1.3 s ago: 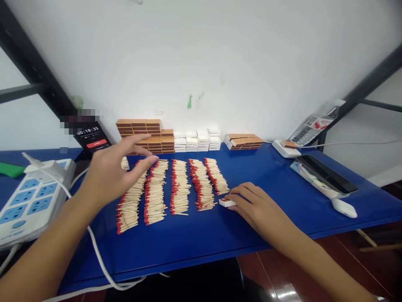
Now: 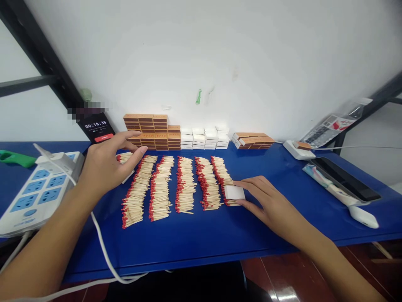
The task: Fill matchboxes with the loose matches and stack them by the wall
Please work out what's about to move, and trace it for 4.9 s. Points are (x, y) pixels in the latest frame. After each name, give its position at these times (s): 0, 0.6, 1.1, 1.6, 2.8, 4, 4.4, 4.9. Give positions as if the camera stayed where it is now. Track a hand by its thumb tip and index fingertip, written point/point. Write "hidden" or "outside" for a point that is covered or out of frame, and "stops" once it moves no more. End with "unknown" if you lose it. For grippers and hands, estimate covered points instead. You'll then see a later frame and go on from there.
white matchbox tray: (234, 192) (242, 229) (237, 215) (235, 214) (225, 131) (187, 129) (186, 130) (184, 130)
left hand: (144, 149)/(139, 133) (145, 150)/(140, 134) (146, 150)/(143, 136) (145, 150)/(142, 136) (135, 146)/(134, 137) (140, 152)/(138, 142) (138, 150)/(137, 143) (135, 162)/(127, 153)
right hand: (239, 201)/(232, 185) (246, 238)/(237, 225) (239, 223)/(233, 208) (236, 221)/(231, 207) (226, 133)/(224, 130) (188, 128)/(184, 130) (186, 130)/(183, 134) (187, 123)/(184, 128)

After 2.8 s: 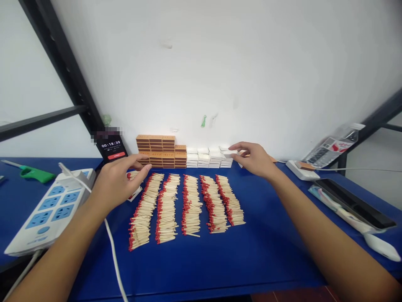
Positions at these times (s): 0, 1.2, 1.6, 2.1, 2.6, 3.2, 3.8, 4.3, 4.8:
white matchbox tray: (230, 153) (194, 148) stops
white matchbox tray: hidden hidden hidden (134, 175) (133, 185) (132, 185) (133, 185) (133, 183) (132, 181)
left hand: (149, 166)/(148, 157) (152, 172)/(150, 161) (151, 170)/(149, 162) (145, 180)/(138, 171) (140, 193)/(138, 170) (138, 189)/(141, 168) (141, 191)/(141, 163) (142, 192)/(141, 167) (139, 172)/(138, 170)
right hand: (232, 154)/(229, 151) (195, 148)/(191, 149) (193, 149)/(190, 153) (194, 144)/(192, 148) (189, 144)/(186, 149) (170, 163)/(171, 171) (171, 164)/(172, 171) stops

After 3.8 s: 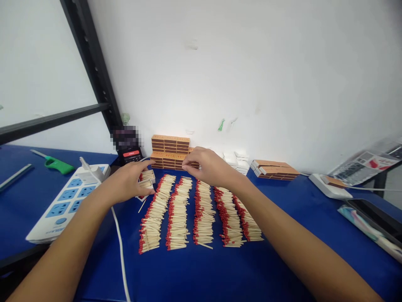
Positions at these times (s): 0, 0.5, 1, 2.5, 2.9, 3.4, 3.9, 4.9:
white matchbox tray: (146, 184) (145, 182) (144, 180) (255, 186) (262, 196) (257, 192) (259, 189) (273, 192)
left hand: (153, 190)/(154, 162) (154, 192)/(154, 166) (153, 171)/(151, 169) (147, 177)/(148, 172) stops
right hand: (186, 166)/(187, 173) (186, 167)/(186, 174) (185, 168)/(185, 175) (260, 189)/(252, 185) (263, 198)/(257, 198) (254, 189)/(246, 186) (251, 192)/(248, 188) (250, 191)/(247, 187)

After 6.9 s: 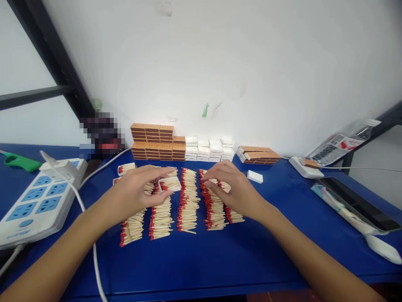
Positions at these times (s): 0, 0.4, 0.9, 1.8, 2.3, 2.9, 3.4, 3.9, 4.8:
white matchbox tray: (170, 184) (185, 197) (185, 195) (179, 184) (183, 193) (246, 187) (243, 183) stops
left hand: (172, 190)/(175, 171) (185, 204)/(191, 179) (187, 207)/(188, 176) (181, 193)/(181, 171) (187, 201)/(185, 171) (165, 176)/(166, 155) (160, 173)/(164, 158) (160, 173)/(166, 162) (162, 175)/(168, 165)
right hand: (208, 183)/(203, 183) (185, 196)/(186, 196) (191, 199)/(185, 200) (199, 196)/(191, 180) (193, 199)/(181, 185) (249, 190)/(241, 185) (244, 187)/(240, 180) (248, 179)/(244, 174) (245, 186)/(241, 176)

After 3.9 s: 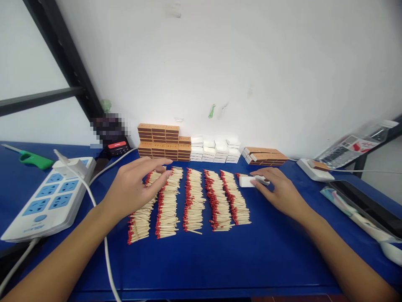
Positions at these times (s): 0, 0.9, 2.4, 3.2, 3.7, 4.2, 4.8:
white matchbox tray: (247, 181) (249, 181) (274, 197) stops
white matchbox tray: (130, 181) (130, 181) (130, 181) (131, 180) (133, 176) (131, 176) (190, 203)
left hand: (167, 173)/(173, 162) (170, 175)/(175, 165) (144, 164)/(143, 150) (138, 182)/(138, 159) (139, 182)/(140, 159) (140, 180)/(141, 154) (188, 223)/(203, 180)
right hand: (254, 181)/(250, 175) (251, 187)/(246, 177) (253, 188)/(250, 182) (255, 188)/(251, 187) (255, 188)/(250, 187) (219, 192)/(212, 194) (207, 200)/(196, 199)

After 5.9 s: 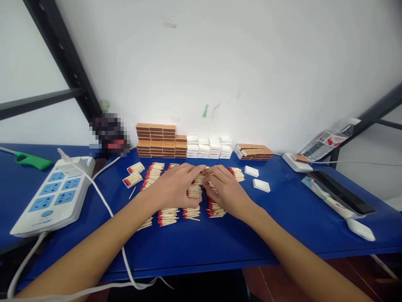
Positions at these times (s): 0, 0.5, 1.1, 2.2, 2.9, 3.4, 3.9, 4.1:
white matchbox tray: (199, 182) (211, 178) (248, 181) (243, 180) (256, 175) (276, 187) (265, 179) (264, 178)
left hand: (199, 200)/(206, 169) (210, 187)/(210, 169) (197, 180)/(196, 157) (192, 176)/(193, 159) stops
right hand: (207, 184)/(204, 187) (215, 187)/(210, 176) (250, 185)/(243, 183) (247, 182)/(241, 175) (258, 181)/(256, 171) (272, 190)/(271, 187) (273, 181)/(267, 182) (269, 181)/(265, 176)

